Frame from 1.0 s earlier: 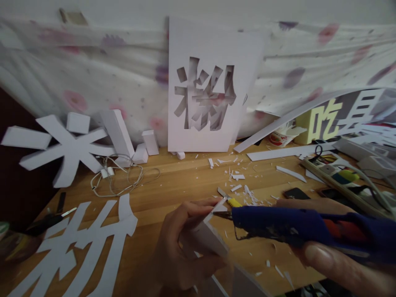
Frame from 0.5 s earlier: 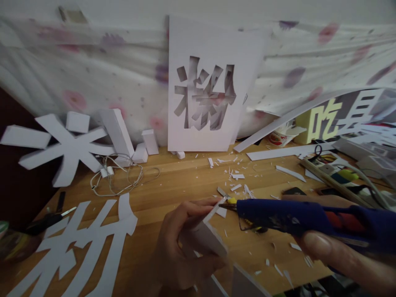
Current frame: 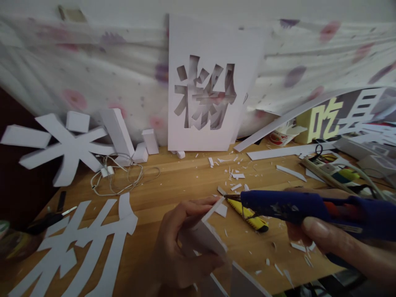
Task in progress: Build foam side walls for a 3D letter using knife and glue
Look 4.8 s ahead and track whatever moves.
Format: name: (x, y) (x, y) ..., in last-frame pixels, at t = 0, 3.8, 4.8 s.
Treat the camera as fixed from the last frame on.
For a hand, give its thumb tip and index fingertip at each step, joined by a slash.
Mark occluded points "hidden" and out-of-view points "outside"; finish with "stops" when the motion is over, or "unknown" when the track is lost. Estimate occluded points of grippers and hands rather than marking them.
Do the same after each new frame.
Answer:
blue hot glue gun: (309, 210) (296, 205) (296, 205)
white foam character with curved side wall: (213, 260) (183, 226) (179, 221)
right hand: (291, 226)/(291, 227) (218, 229)/(218, 240) (224, 207)/(222, 208)

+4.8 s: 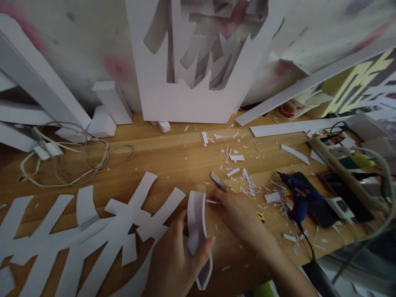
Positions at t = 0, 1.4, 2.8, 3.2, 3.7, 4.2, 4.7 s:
white foam character with curved side wall: (158, 229) (158, 241) (177, 245) stops
small rectangular white foam piece: (213, 201) (233, 172) hidden outside outside outside (375, 268)
left hand: (204, 237)/(191, 213) (213, 247)/(197, 217) outside outside (314, 271)/(331, 285) (292, 266)/(306, 279) outside
right hand: (217, 200)/(214, 200) (242, 172)/(235, 156) unknown

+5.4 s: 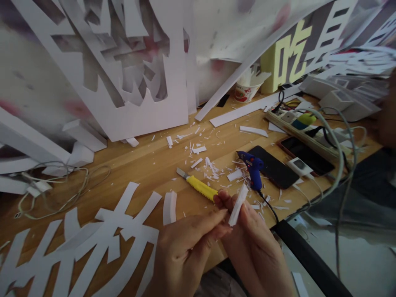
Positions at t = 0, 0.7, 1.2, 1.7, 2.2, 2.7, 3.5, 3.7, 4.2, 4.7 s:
small rectangular white foam piece: (238, 205) (284, 205) (239, 194) (202, 185) (172, 178) (161, 181) (164, 186) (164, 186) (164, 188) (161, 188)
left hand: (222, 228)/(232, 212) (197, 237)/(201, 239) unknown
right hand: (242, 203)/(231, 195) (278, 210)/(278, 212) unknown

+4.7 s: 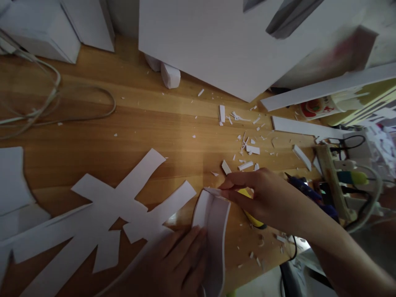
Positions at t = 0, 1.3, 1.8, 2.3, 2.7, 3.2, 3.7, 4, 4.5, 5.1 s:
white foam character with curved side wall: (152, 229) (150, 231) (152, 232) (163, 241) (161, 241) (160, 241) (162, 239) (162, 237) (159, 235) (153, 231)
small rectangular white foam piece: (214, 192) (213, 195) (223, 191) hidden hidden hidden hidden hidden hidden hidden
left hand: (201, 291)/(208, 256) (195, 282)/(204, 253) (198, 290)/(211, 258) (228, 232)/(216, 214) (223, 230)/(212, 214) (223, 231)/(212, 215) (225, 230)/(209, 213) (223, 228)/(210, 215) (219, 228)/(205, 212) (205, 225)/(203, 212)
right hand: (224, 190)/(223, 201) (223, 194)/(216, 197) (228, 197)/(215, 193) (239, 201)/(217, 187) (235, 203)/(215, 189) (236, 199)/(215, 183) (234, 198)/(218, 188) (238, 200)/(219, 190) (234, 197)/(216, 189) (230, 199)/(221, 196)

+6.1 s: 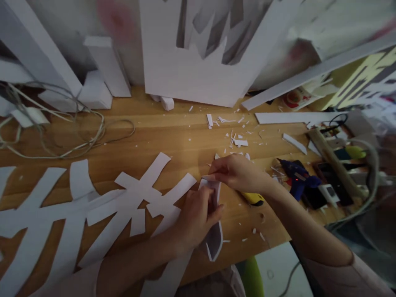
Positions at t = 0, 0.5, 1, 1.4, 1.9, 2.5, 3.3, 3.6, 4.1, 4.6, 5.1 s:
white foam character with curved side wall: (168, 212) (168, 211) (169, 212) (169, 210) (172, 211) (174, 212) (170, 212) (166, 211) (156, 209) (173, 220) (172, 213)
left hand: (219, 204)/(215, 201) (222, 205)/(215, 204) (221, 205)/(216, 202) (221, 205)/(216, 201) (223, 207)/(218, 198) (224, 207)/(219, 203) (222, 206)/(216, 204) (220, 204)/(214, 203) (198, 201)/(200, 197) (221, 173)/(220, 172) (226, 165)/(222, 176)
right hand: (212, 176)/(212, 180) (210, 176)/(205, 182) (214, 177)/(205, 184) (213, 177)/(204, 185) (213, 178)/(203, 183) (198, 176)/(202, 184) (204, 179)/(204, 183) (200, 177)/(206, 183) (214, 203)/(218, 203) (213, 207)/(211, 207) (218, 213)/(208, 209)

